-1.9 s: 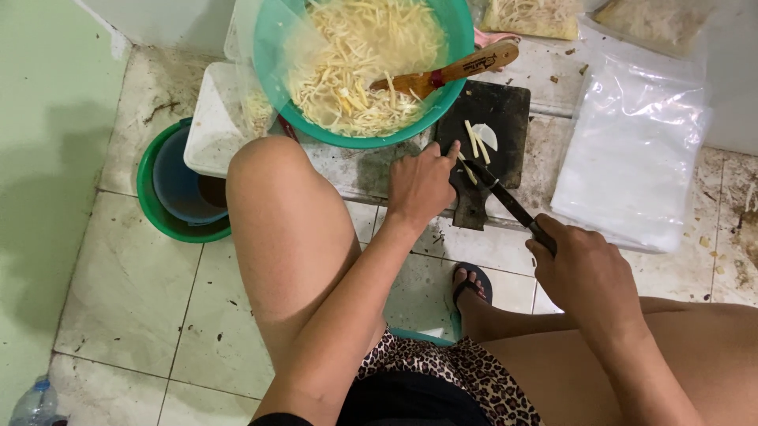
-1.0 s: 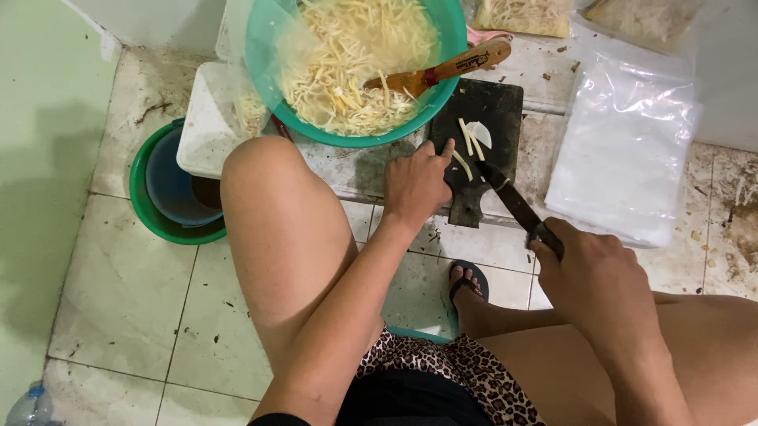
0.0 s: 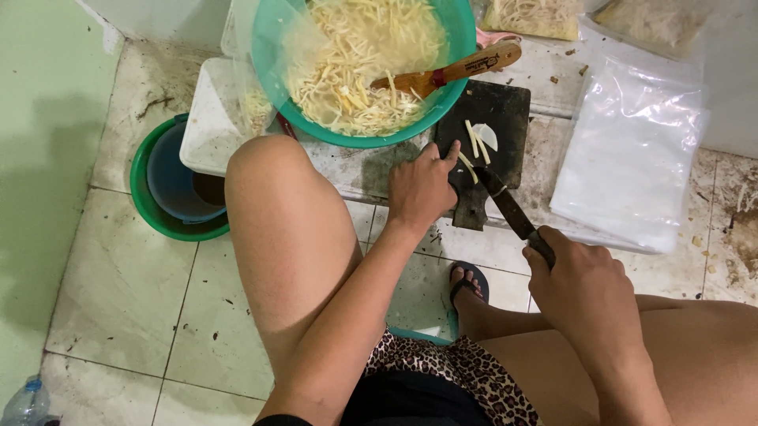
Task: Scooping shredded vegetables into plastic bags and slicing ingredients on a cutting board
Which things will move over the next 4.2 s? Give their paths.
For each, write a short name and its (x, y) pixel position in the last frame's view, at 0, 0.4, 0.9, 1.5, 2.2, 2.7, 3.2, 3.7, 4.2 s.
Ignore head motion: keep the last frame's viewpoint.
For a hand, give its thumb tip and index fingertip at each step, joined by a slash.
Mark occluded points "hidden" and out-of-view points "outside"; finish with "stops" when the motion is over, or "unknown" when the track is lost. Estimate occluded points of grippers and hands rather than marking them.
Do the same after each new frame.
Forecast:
black-handled knife: (515, 215) (517, 220) (554, 207) (537, 215) (531, 215) (535, 212) (544, 213) stops
left hand: (436, 175)/(454, 145) (435, 176)/(453, 144) (443, 166)/(454, 165) (446, 158)/(455, 159) (393, 72)/(398, 66) (451, 170)/(459, 176) (440, 91)/(439, 88) (455, 159)/(481, 135) (446, 149)/(474, 121)
right hand: (536, 254)/(541, 249) (542, 263)/(548, 256) (566, 245)/(574, 229) (552, 253)/(561, 239) (548, 255)/(554, 235) (546, 247)/(553, 234) (552, 249)/(561, 234) stops

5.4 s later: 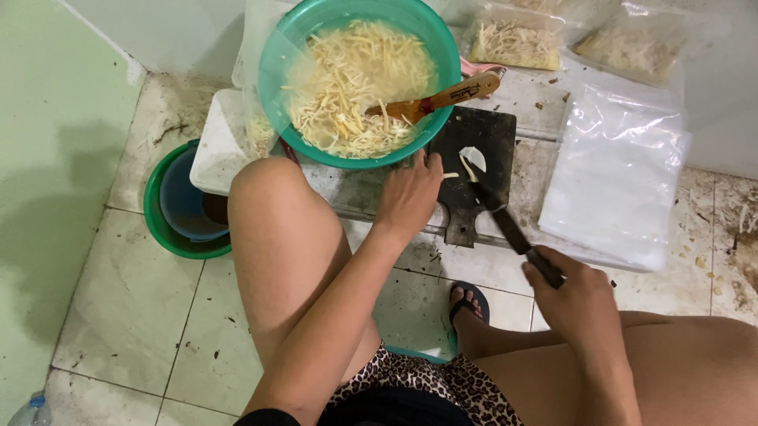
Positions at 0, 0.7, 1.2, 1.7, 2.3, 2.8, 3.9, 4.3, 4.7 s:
black-handled knife: (512, 231) (511, 232) (508, 233) (510, 233) (502, 238) (503, 231) (468, 211) (470, 207) (464, 207)
long pale vegetable strip: (448, 175) (452, 191) (451, 193) (452, 191) (454, 188) (452, 187) (450, 186) stops
left hand: (421, 180)/(426, 167) (430, 194)/(436, 187) (424, 192)/(437, 187) (437, 185)/(443, 178) (443, 176)/(445, 168) (440, 182)/(437, 173) (439, 186)/(434, 182) stops
right hand: (530, 272)/(538, 250) (528, 269)/(536, 250) (525, 271)/(533, 251) (525, 271)/(537, 253) (519, 274)/(530, 254) (516, 267)/(525, 250) (465, 239)/(483, 226) stops

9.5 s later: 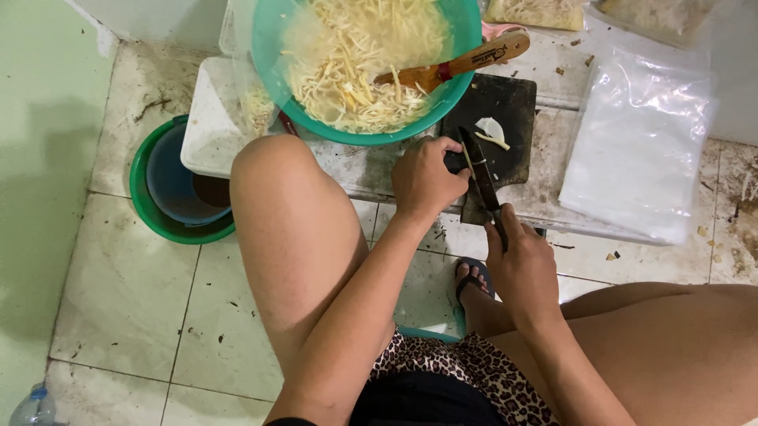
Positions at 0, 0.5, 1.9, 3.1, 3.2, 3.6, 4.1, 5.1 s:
black-handled knife: (486, 189) (483, 187) (487, 189) (485, 190) (485, 190) (490, 184) (482, 187) (518, 185)
left hand: (465, 173)/(455, 153) (464, 176)/(456, 155) (493, 116)/(482, 130) (492, 121)/(480, 133) (495, 110)/(496, 119) (458, 199)/(456, 184) (446, 186)/(457, 160) (462, 172)/(455, 163)
right hand: (489, 225)/(502, 207) (489, 227)/(504, 208) (493, 229)/(504, 221) (494, 225)/(507, 227) (490, 226)/(504, 223) (494, 223)/(507, 214) (482, 232)/(501, 212) (526, 224)/(540, 203)

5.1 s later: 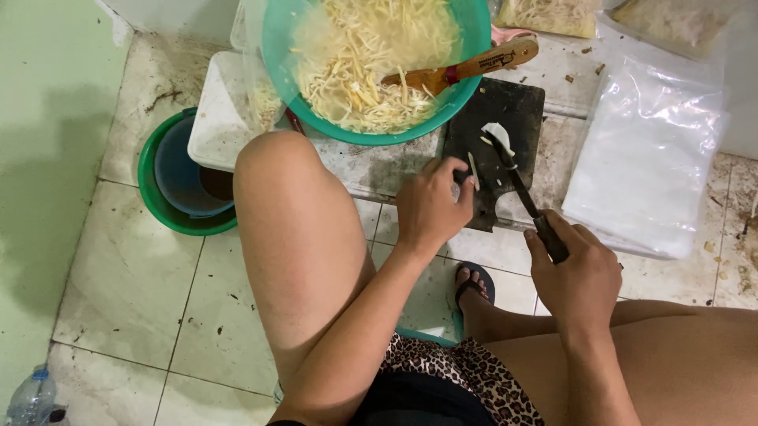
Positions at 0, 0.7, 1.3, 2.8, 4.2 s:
black-handled knife: (525, 195) (524, 191) (523, 192) (525, 205) (564, 204)
long pale vegetable strip: (474, 170) (465, 166) (463, 163) (498, 165) hidden
left hand: (468, 180)/(462, 170) (458, 187)/(443, 195) (460, 185)/(445, 194) (481, 160)/(472, 160) (487, 151)/(493, 137)
right hand: (531, 234)/(546, 214) (547, 232)/(552, 206) (543, 235)/(550, 210) (560, 223)/(547, 210) (578, 247)/(593, 224)

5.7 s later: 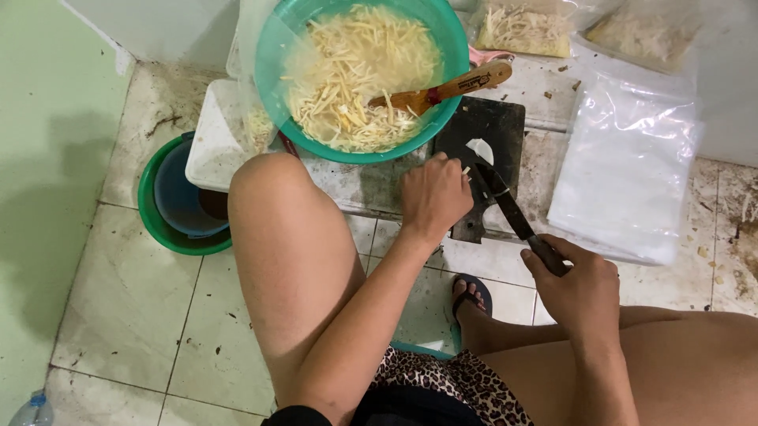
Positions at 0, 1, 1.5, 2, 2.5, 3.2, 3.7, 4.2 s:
black-handled knife: (519, 221) (500, 221) (502, 220) (502, 220) (496, 206) (482, 197) stops
left hand: (459, 174)/(448, 181) (437, 186)/(447, 175) (438, 176)/(453, 161) (441, 173)/(449, 156) (447, 177)/(445, 170) (448, 181)/(451, 174) stops
right hand: (530, 257)/(543, 241) (510, 259)/(523, 239) (512, 259)/(525, 241) (510, 258)/(527, 241) (503, 237)/(513, 236) (490, 226)/(500, 228) stops

